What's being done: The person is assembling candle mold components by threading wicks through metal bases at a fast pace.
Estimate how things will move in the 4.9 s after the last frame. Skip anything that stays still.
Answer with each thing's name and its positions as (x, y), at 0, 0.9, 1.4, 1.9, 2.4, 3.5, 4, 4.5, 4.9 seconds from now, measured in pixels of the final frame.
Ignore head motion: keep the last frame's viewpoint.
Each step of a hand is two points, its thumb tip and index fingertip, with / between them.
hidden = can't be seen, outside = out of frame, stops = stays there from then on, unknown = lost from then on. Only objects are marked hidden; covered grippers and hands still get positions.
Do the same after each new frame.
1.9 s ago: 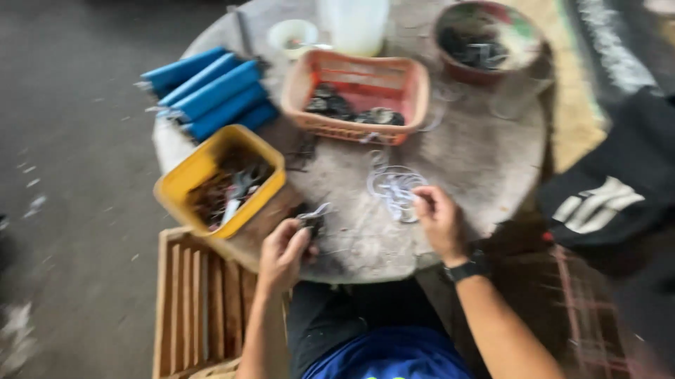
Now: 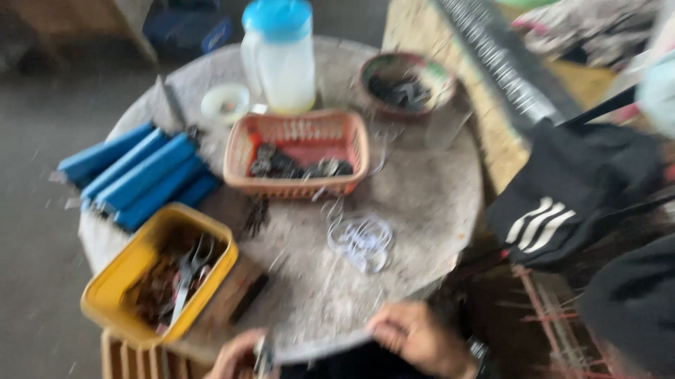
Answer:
small round dark metal base: (263, 356) (287, 311) (288, 308) (297, 298) (302, 292) (313, 307) (301, 309) (272, 314) (279, 313)
white wick string: (322, 346) (338, 293) (337, 291) (344, 283) (347, 279) (348, 283) (341, 286) (324, 293) (329, 292)
left hand: (277, 367)/(263, 331) (277, 314)/(275, 295) (278, 313)/(275, 293) (275, 312)/(273, 295) (274, 316)/(270, 297) (294, 321)/(280, 297) (291, 318)/(281, 292) (278, 316)/(271, 296) (280, 319)/(274, 297)
right hand: (372, 329)/(369, 334) (369, 272)/(369, 269) (366, 271)/(367, 269) (372, 273)/(371, 268) (372, 270)/(369, 266) (369, 272)/(366, 268) (373, 271)/(370, 269) (369, 262)/(373, 266) (367, 266)/(371, 267)

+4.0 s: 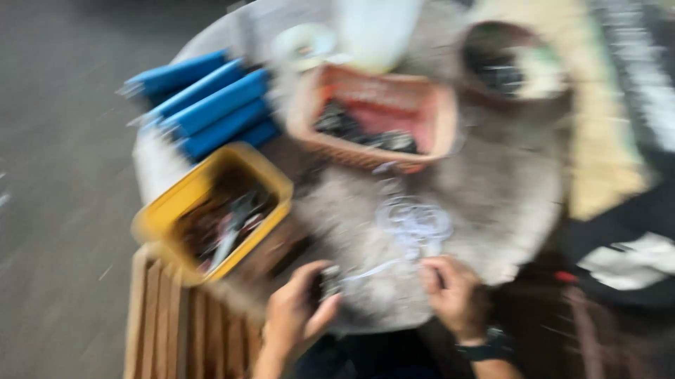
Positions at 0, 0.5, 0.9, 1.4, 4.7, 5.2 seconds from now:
small round dark metal base: (330, 281) (304, 277) (310, 279) (314, 279) (347, 288) (347, 288)
white wick string: (377, 270) (370, 271) (372, 273) (375, 274) (357, 256) (357, 256)
left hand: (336, 297)/(329, 267) (316, 288)/(312, 266) (321, 293)/(318, 269) (326, 291)/(322, 269) unknown

